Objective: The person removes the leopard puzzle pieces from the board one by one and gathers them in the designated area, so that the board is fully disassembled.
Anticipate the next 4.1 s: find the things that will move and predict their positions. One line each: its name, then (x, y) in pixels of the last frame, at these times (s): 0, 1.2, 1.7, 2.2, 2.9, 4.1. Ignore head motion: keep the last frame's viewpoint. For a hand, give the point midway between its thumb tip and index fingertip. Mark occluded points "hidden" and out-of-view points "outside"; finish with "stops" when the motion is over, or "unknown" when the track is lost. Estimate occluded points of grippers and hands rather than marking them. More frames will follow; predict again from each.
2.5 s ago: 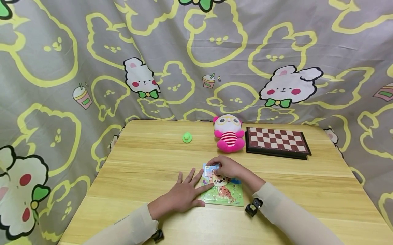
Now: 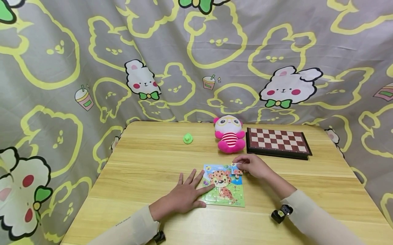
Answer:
puzzle corner piece with sun and leopard ear: (236, 170) (250, 168) (250, 168) (250, 168) (250, 168) hidden
right hand: (236, 165) (250, 164) (251, 164) (251, 164) (250, 163) (234, 167)

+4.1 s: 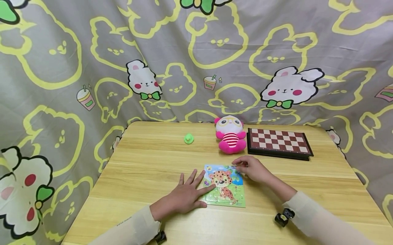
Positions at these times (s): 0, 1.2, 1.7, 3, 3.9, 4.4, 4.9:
right hand: (235, 167) (218, 174) (217, 177) (220, 171) (221, 170) (222, 170) (224, 168)

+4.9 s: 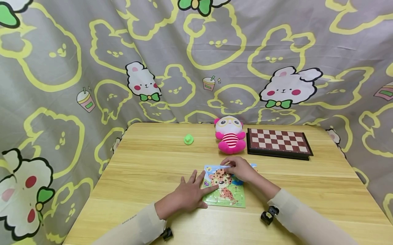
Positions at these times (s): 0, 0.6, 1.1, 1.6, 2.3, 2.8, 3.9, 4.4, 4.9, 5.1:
puzzle edge piece with leopard forehead: (223, 170) (235, 169) (248, 169) (261, 168) (268, 168) stops
right hand: (223, 168) (237, 167) (248, 167) (262, 165) (268, 165) (268, 166) (268, 165) (264, 164) (254, 165) (249, 167)

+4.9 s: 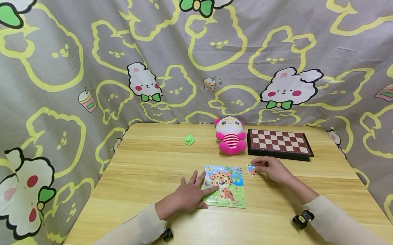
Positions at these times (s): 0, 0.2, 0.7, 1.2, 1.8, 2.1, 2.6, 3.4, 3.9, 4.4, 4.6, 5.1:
right hand: (255, 166) (250, 168) (238, 172) (231, 176) (231, 181) (231, 181) (231, 181) (230, 174) (230, 174) (230, 173) (231, 172) (237, 171)

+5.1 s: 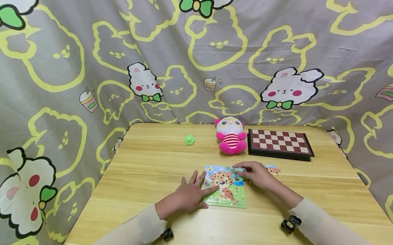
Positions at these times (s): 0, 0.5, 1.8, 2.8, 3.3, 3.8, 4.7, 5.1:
puzzle corner piece with blue sky and branches: (239, 173) (249, 173) (279, 172) (290, 171) stops
right hand: (237, 171) (246, 170) (277, 167) (288, 168) stops

